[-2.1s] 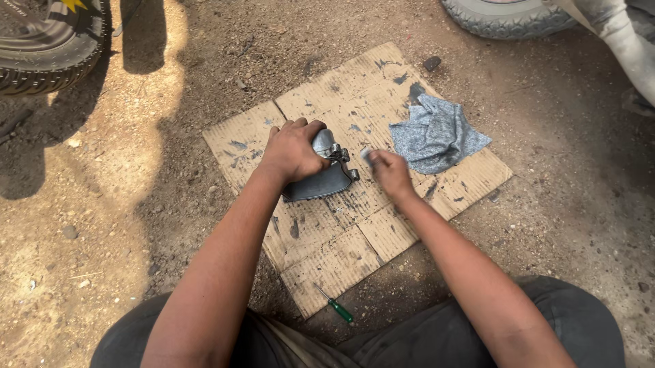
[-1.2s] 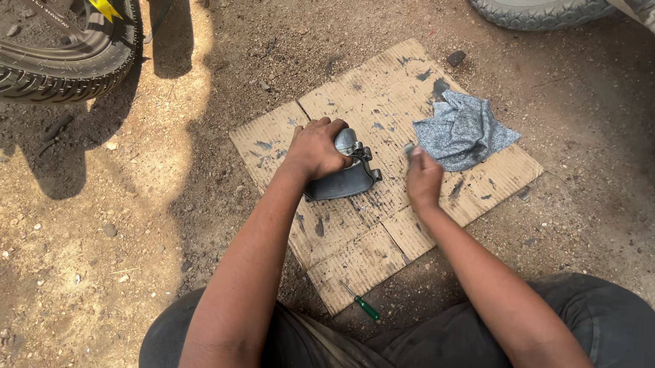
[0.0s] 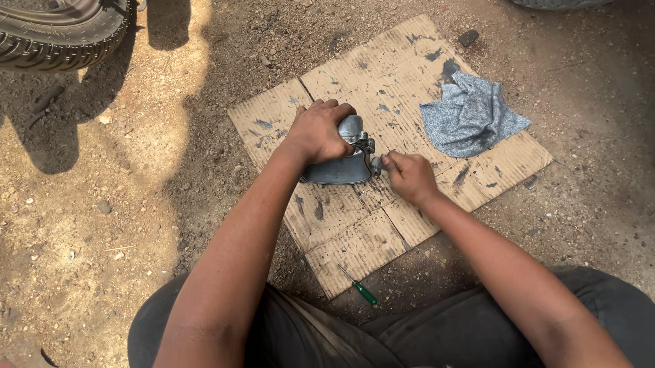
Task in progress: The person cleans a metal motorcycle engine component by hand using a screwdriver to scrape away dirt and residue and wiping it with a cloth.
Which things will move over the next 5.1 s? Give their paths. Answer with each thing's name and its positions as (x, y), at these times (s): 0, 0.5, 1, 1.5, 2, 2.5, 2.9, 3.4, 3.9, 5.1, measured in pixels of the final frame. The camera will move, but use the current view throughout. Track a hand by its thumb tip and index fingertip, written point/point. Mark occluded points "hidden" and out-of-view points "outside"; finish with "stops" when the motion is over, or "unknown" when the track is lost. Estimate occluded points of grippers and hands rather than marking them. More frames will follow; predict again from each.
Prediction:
metal engine cover: (342, 158) (344, 162) (343, 163) (343, 162) (340, 153) (343, 143) (342, 140) (369, 149) (365, 161) (362, 163)
flat metal scraper blade: (378, 164) (388, 165) (381, 167) (397, 157) (431, 150) (423, 137) (414, 147) stops
green-handled screwdriver: (361, 289) (361, 289) (361, 289) (361, 289) (361, 289) (361, 289) (374, 241) (390, 180) hidden (364, 198)
left hand: (346, 154)/(349, 117) (351, 155)/(352, 114) (348, 158)/(349, 119) (348, 153)/(347, 115) (348, 133)/(329, 106) (333, 108)/(322, 109) (330, 105)/(320, 110) (379, 132)/(341, 111) (389, 150)/(348, 109) (372, 153)/(347, 118)
right hand: (382, 157)/(388, 172) (391, 162)/(397, 173) (382, 165)/(386, 183) (408, 152)/(400, 163) (434, 154)/(437, 168) (403, 177)/(407, 164) (360, 302)/(370, 274) (424, 189)/(405, 181) (384, 184)/(393, 191) (370, 198)/(375, 213)

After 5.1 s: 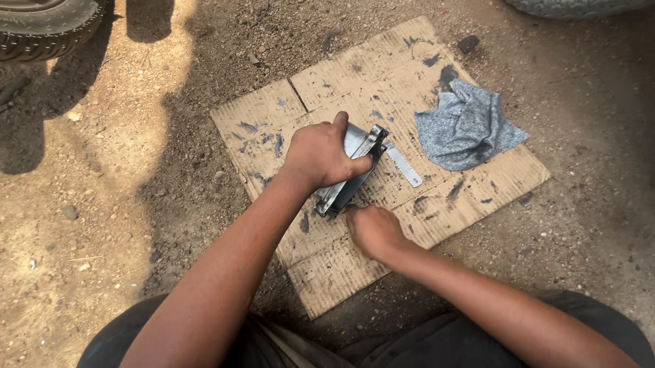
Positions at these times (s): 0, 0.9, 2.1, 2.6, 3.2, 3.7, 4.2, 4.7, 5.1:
right hand: (360, 208)/(365, 223) (369, 205)/(368, 213) (381, 183)/(381, 189) (366, 211)/(370, 215) (383, 175)/(389, 180) (367, 205)/(371, 218) (363, 204)/(366, 212) (375, 172)/(389, 184) (369, 190)/(377, 203)

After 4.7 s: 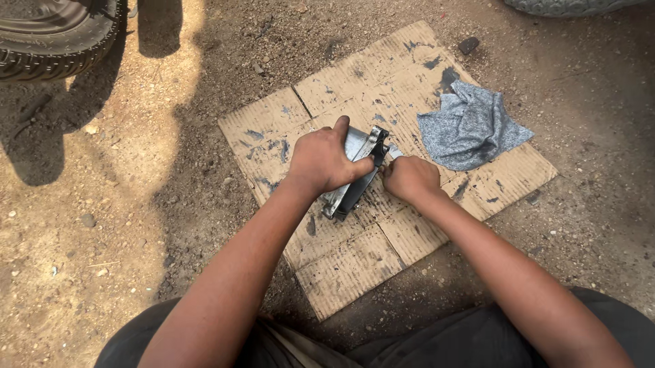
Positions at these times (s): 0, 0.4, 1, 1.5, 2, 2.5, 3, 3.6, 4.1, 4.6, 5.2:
green-handled screwdriver: hidden hidden (376, 177) (354, 210) (368, 195) (356, 210) (367, 196) hidden hidden hidden hidden
right hand: (376, 176)/(390, 187) (371, 194)/(380, 207) (373, 184)/(385, 196) (360, 213)/(370, 224) (366, 196)/(381, 214) (356, 212)/(370, 236) (367, 201)/(381, 219) (366, 203)/(380, 217) (380, 182)/(390, 198) (388, 193)/(394, 197) (393, 180)/(399, 187)

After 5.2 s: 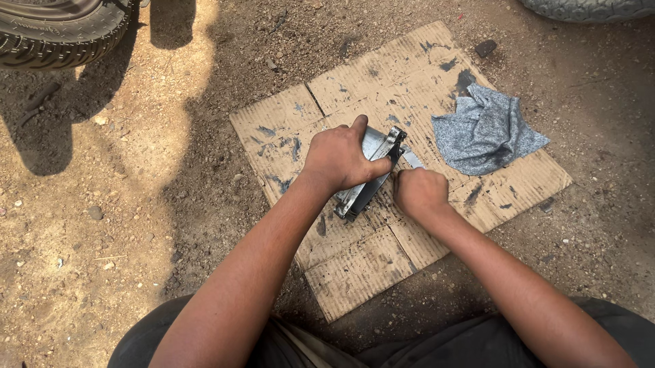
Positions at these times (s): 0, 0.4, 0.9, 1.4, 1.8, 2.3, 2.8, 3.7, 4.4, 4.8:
blue-grey cloth rag: (485, 132) (485, 132) (485, 132) (485, 132) (485, 132) (485, 132) (485, 132) (490, 124) (444, 153) (425, 161)
right hand: (403, 182)/(409, 188) (398, 173)/(409, 184) (394, 195)/(398, 201) (385, 212)/(391, 215) (393, 198)/(400, 201) (362, 216)/(373, 220) (389, 191)/(399, 201) (453, 167)/(462, 159) (392, 191)/(390, 186) (369, 212)/(370, 205)

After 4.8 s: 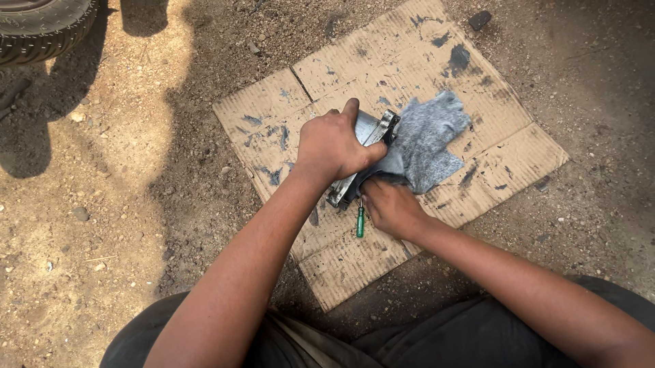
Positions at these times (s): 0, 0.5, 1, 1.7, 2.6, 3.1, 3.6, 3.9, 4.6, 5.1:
metal engine cover: (362, 158) (359, 161) (360, 162) (359, 160) (354, 155) (358, 156) (362, 159) (356, 173) (352, 175) (382, 171)
blue-grey cloth rag: (422, 143) (413, 150) (413, 150) (412, 142) (400, 149) (408, 147) (416, 147) (398, 164) (516, 155) (489, 148)
left hand: (379, 149)/(347, 105) (376, 152)/(345, 108) (377, 155)/(345, 113) (374, 150)/(344, 111) (370, 146)/(341, 115) (369, 150)/(348, 105) (374, 155)/(351, 87) (367, 165)/(334, 96) (332, 171)/(300, 141) (364, 163)/(351, 96)
right hand: (366, 197)/(366, 190) (377, 211)/(362, 200) (376, 203)/(372, 198) (378, 182)/(376, 170) (344, 188)/(343, 188) (348, 193)/(352, 195) (365, 175)/(365, 174) (364, 198)/(364, 185) (530, 186)/(549, 178) (436, 209)/(440, 199)

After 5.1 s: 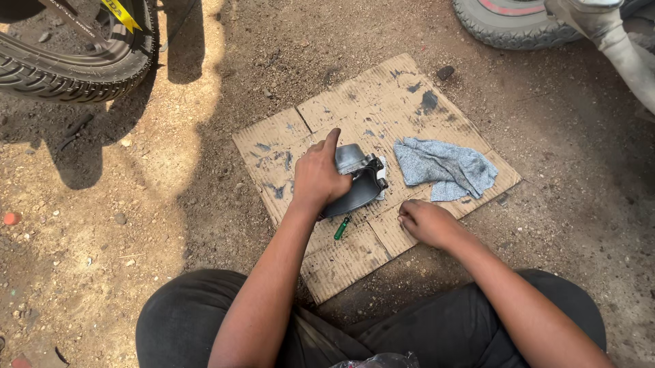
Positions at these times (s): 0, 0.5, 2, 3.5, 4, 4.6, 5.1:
metal engine cover: (354, 182) (341, 178) (325, 191) (328, 189) stops
green-handled screwdriver: (343, 226) (337, 228) (348, 203) (340, 222) (350, 207) (352, 206) hidden
left hand: (341, 176)/(333, 128) (330, 160)/(311, 145) (349, 175)/(326, 152) (353, 174)/(326, 155) stops
right hand: (401, 219)/(405, 214) (336, 257)/(340, 241) (349, 212)/(351, 212) (338, 220)/(350, 237) (344, 211)/(355, 231) (345, 218)/(358, 234) (328, 236)/(340, 252)

